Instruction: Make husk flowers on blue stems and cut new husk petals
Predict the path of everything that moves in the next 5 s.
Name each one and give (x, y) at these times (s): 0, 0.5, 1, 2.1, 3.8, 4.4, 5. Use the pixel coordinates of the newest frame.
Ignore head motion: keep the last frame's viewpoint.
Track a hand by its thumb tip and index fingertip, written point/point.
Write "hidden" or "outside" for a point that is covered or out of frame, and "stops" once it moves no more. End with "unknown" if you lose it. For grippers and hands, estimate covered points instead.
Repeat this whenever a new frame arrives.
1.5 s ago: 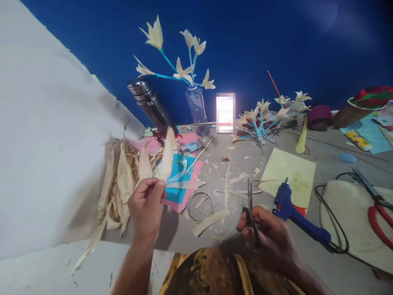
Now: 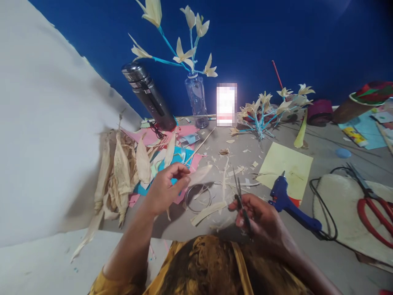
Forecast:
small black-handled scissors: (241, 203) (257, 180) (256, 187) (252, 168) (236, 177) (227, 183) (235, 176)
thin pale husk piece: (199, 175) (225, 199) (224, 200) (210, 155) (217, 172) (209, 189) (217, 185)
left hand: (190, 177)/(190, 176) (218, 198)/(219, 193) (223, 195)/(214, 205) (197, 174)/(202, 176) (164, 170)/(165, 168) (208, 170)/(202, 181) (220, 194)/(213, 200)
right hand: (236, 217)/(234, 210) (235, 192)/(241, 187) (237, 197)/(243, 191) (229, 174)/(236, 173) (219, 187)/(226, 183) (215, 201)/(220, 193) (218, 193)/(224, 185)

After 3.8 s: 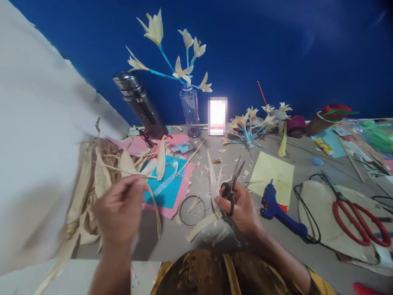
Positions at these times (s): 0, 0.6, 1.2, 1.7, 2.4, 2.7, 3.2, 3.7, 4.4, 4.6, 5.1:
small black-handled scissors: (232, 187) (224, 194) (231, 186) (234, 185) (238, 182) (233, 188) (232, 187) (234, 187) (231, 190) (236, 186) (220, 206)
thin pale husk piece: (213, 182) (206, 200) (213, 197) (216, 198) (215, 201) (217, 206) (214, 200) (217, 204) (220, 200) (218, 206) (208, 184)
left hand: (160, 182)/(160, 180) (205, 182)/(199, 193) (218, 206)/(210, 212) (216, 208)/(210, 210) (211, 211)/(204, 213) (214, 214)/(207, 215) (211, 211)/(204, 213) (218, 212)/(213, 212) (224, 209)/(215, 212) (220, 212)/(211, 212) (215, 184)/(205, 189)
right hand: (216, 199)/(222, 193) (213, 213)/(217, 204) (215, 204)/(221, 196) (221, 199)/(223, 195) (230, 195)/(228, 195) (218, 203)/(220, 200) (224, 199)/(223, 197) (220, 200)/(224, 199) (217, 206)/(222, 202) (225, 197)/(226, 197) (221, 221)/(218, 224)

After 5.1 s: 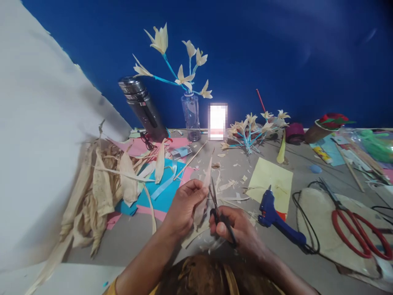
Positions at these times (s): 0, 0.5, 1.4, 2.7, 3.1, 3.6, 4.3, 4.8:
small black-handled scissors: (217, 211) (218, 214) (221, 214) (246, 192) (248, 193) (252, 191) (223, 220) (222, 217)
thin pale husk piece: (205, 188) (205, 197) (203, 207) (218, 208) (217, 211) (214, 195) (196, 189) (195, 188)
left hand: (212, 189)/(202, 194) (213, 191)/(205, 197) (212, 204)/(203, 206) (219, 218)/(212, 219) (216, 220)/(207, 222) (199, 206)/(209, 200) (209, 191)/(208, 195) (209, 191)/(211, 194)
right hand: (217, 227)/(214, 231) (216, 223)/(221, 240) (223, 225)/(223, 240) (231, 205)/(232, 203) (233, 202)/(236, 202) (231, 197)/(236, 198) (224, 236)/(218, 239) (223, 234)/(223, 243)

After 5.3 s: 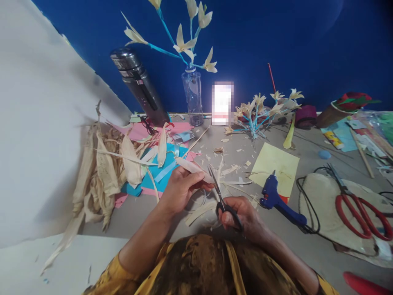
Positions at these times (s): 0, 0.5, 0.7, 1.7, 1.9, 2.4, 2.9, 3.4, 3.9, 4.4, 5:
small black-handled scissors: (221, 199) (220, 201) (221, 201) (249, 179) (241, 184) (252, 179) (253, 180) (252, 180) (257, 192) (243, 176) (253, 173)
thin pale husk piece: (193, 169) (195, 170) (195, 171) (211, 193) (209, 204) (220, 194) (222, 189) (223, 188) (206, 185) (223, 184) (226, 190)
left hand: (208, 175)/(207, 177) (210, 178)/(208, 180) (210, 179)/(208, 181) (201, 174)/(206, 180) (217, 193)/(214, 196) (225, 192)/(215, 192) (223, 191)/(214, 192) (224, 192)/(215, 193) (213, 178)/(206, 181) (226, 190)/(217, 182) (229, 198)/(219, 199)
right hand: (223, 215)/(224, 223) (223, 217)/(224, 225) (223, 216)/(225, 225) (229, 190)/(231, 187) (226, 198)/(227, 192) (231, 190)/(232, 185) (231, 189)/(235, 185) (229, 188)/(235, 185) (234, 204)/(240, 201) (226, 187)/(230, 181) (234, 181)/(238, 178)

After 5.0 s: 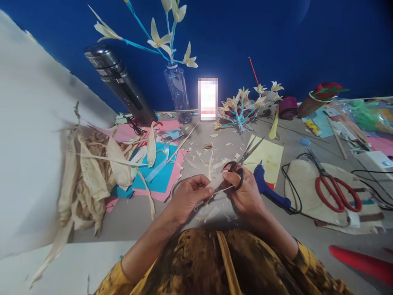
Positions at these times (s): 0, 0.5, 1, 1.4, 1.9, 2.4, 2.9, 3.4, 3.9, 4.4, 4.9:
small black-handled scissors: (239, 164) (213, 184) (212, 191) (211, 194) (210, 196) (210, 200) (228, 173) (232, 164) (222, 174) (226, 190) (223, 201)
thin pale husk piece: (216, 183) (204, 170) (204, 175) (199, 179) (196, 181) (199, 174) (193, 167) (211, 178) (208, 178) (206, 179) (204, 179)
left hand: (218, 190)/(209, 192) (207, 173)/(201, 178) (207, 174)/(201, 179) (204, 176)/(198, 178) (199, 177)/(194, 175) (205, 173)/(200, 179) (198, 168)/(191, 172) (213, 184)/(207, 185) (207, 177)/(202, 178) (207, 176)/(201, 173) (201, 176)/(198, 169)
right hand: (223, 173)/(226, 170) (211, 189)/(208, 201) (207, 201)/(210, 208) (203, 207)/(212, 208) (202, 211)/(216, 210) (203, 215)/(219, 212) (211, 187)/(214, 181) (213, 173)/(218, 171) (219, 182)/(215, 192) (232, 202)/(223, 213) (228, 216)/(229, 222)

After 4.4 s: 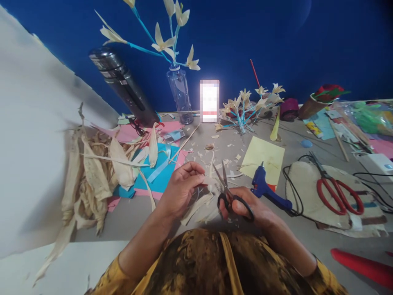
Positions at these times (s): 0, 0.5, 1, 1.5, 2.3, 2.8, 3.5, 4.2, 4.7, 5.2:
small black-handled scissors: (227, 192) (224, 202) (223, 201) (223, 202) (229, 180) (234, 168) (230, 171) (230, 171) (231, 173) (223, 179)
thin pale husk piece: (207, 180) (205, 180) (203, 179) (202, 178) (203, 173) (215, 179) (211, 176) (213, 177) (215, 182) (207, 179)
left hand: (208, 177)/(203, 174) (202, 177)/(199, 170) (204, 177)/(200, 170) (204, 178)/(199, 170) (204, 173)/(197, 169) (216, 183)/(212, 177) (214, 177)/(207, 180) (214, 178)/(206, 182) (215, 180)/(213, 183) (212, 181)/(208, 184)
right hand: (233, 203)/(224, 214) (229, 217)/(230, 223) (223, 219)/(231, 222) (222, 221)/(232, 223) (216, 195)/(218, 192) (217, 178)/(220, 175) (210, 182)/(216, 176) (212, 181)/(217, 177) (212, 183)/(219, 180) (211, 191)/(215, 192)

